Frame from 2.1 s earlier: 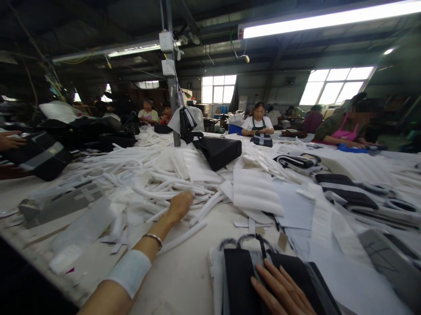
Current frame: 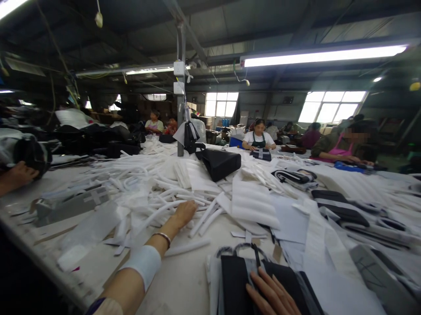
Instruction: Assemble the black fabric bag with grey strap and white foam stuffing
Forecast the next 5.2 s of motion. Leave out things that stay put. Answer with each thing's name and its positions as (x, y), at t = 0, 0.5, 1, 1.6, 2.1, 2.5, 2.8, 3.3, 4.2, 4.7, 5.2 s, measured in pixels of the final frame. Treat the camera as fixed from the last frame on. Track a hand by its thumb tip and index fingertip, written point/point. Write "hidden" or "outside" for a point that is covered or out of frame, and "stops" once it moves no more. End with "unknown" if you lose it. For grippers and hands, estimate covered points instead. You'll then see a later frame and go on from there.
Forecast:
brown hang tag with string: hidden hidden (183, 200) (226, 262) (227, 282) (234, 275) (242, 283) (229, 298) outside outside outside
left hand: (195, 211)/(195, 211) (205, 212)/(204, 206) (189, 185)/(190, 187) (230, 226)/(225, 227) (234, 240)/(232, 232) (232, 256)/(231, 254) (234, 260)/(232, 264) (239, 264)/(233, 267) outside outside (245, 247)/(250, 255)

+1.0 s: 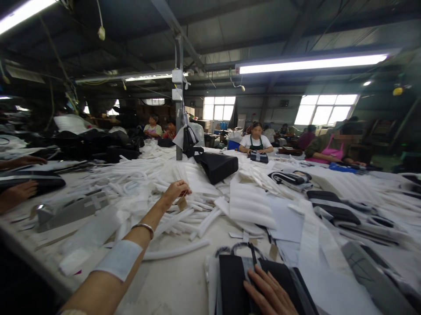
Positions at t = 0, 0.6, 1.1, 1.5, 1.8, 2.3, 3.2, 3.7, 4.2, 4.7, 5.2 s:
black fabric bag with grey strap: (259, 289) (259, 289) (259, 289) (259, 289) (259, 289) (259, 289) (259, 289) (259, 289) (259, 289) (264, 307) (265, 305)
brown hang tag with string: (182, 202) (223, 258) (224, 276) (231, 270) (237, 276) (225, 290) outside outside outside (261, 269) (275, 271)
left hand: (188, 188)/(188, 190) (226, 225)/(222, 226) (230, 237)/(229, 230) (228, 253)/(228, 252) (230, 255)/(229, 260) (234, 258)/(229, 262) outside outside (240, 244)/(246, 252) (226, 249)/(236, 255) (236, 248)/(238, 247)

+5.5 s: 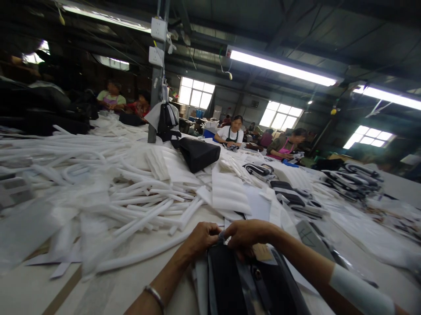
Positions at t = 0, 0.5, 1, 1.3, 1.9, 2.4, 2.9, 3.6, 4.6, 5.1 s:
black fabric bag with grey strap: (246, 284) (245, 283) (250, 275) stops
brown hang tag with string: (262, 253) (254, 257) (235, 247) (229, 238) (232, 227) (223, 221) (222, 225) (225, 226) (217, 226) (218, 230)
left hand: (223, 239)/(225, 240) (216, 233)/(216, 233) (215, 228)/(211, 227) (214, 225)/(210, 225) (216, 223)/(209, 222) (215, 224)/(207, 220) (215, 224)/(209, 217) (215, 234)/(212, 228) (215, 221)/(215, 222) (220, 230)/(223, 227)
right hand: (234, 248)/(227, 253) (243, 252)/(227, 243) (225, 239)/(222, 233) (227, 244)/(222, 225) (228, 230)/(230, 230) (223, 224)/(223, 222) (214, 231)/(218, 234) (218, 226)/(217, 229) (212, 230)/(213, 230) (219, 228)/(219, 230)

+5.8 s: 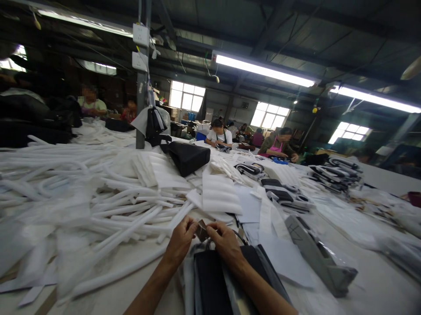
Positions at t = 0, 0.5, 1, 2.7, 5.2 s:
black fabric bag with grey strap: (233, 283) (233, 283) (233, 283) outside outside
brown hang tag with string: (201, 231) (191, 226) (193, 245) (229, 238) (201, 259)
left hand: (200, 221)/(195, 228) (190, 214)/(188, 222) (193, 218)/(200, 233) (227, 239)/(233, 237) unknown
right hand: (208, 227)/(206, 231) (209, 221)/(205, 235) (225, 212)/(221, 217) (295, 301)/(283, 293) (245, 284)/(242, 270)

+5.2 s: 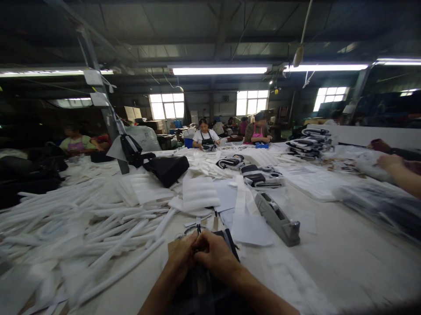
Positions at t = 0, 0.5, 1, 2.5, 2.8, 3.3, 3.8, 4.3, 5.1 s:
white wrapping paper sheet: (251, 229) (251, 229) (251, 229) (248, 231) (244, 226) (196, 245) (211, 264) (214, 258) (191, 289)

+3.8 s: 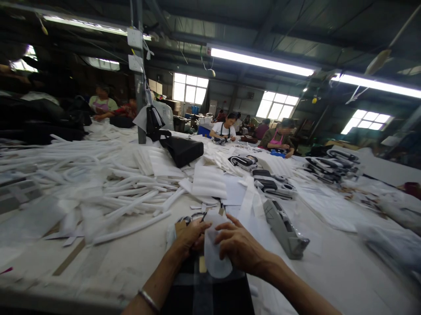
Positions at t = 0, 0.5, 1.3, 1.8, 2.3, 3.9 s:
white wrapping paper sheet: (218, 249) (220, 245) (194, 263) (197, 242) (194, 244) (201, 244)
left hand: (213, 226)/(213, 225) (209, 228)/(210, 223) (205, 204)/(201, 209) (197, 235)/(195, 243) (185, 221)/(181, 220) (197, 235)/(195, 228)
right hand: (228, 252)/(221, 262) (239, 215)/(233, 218) (200, 235)/(201, 234) (202, 220)/(200, 221) (199, 222)/(199, 221) (203, 217)/(203, 218)

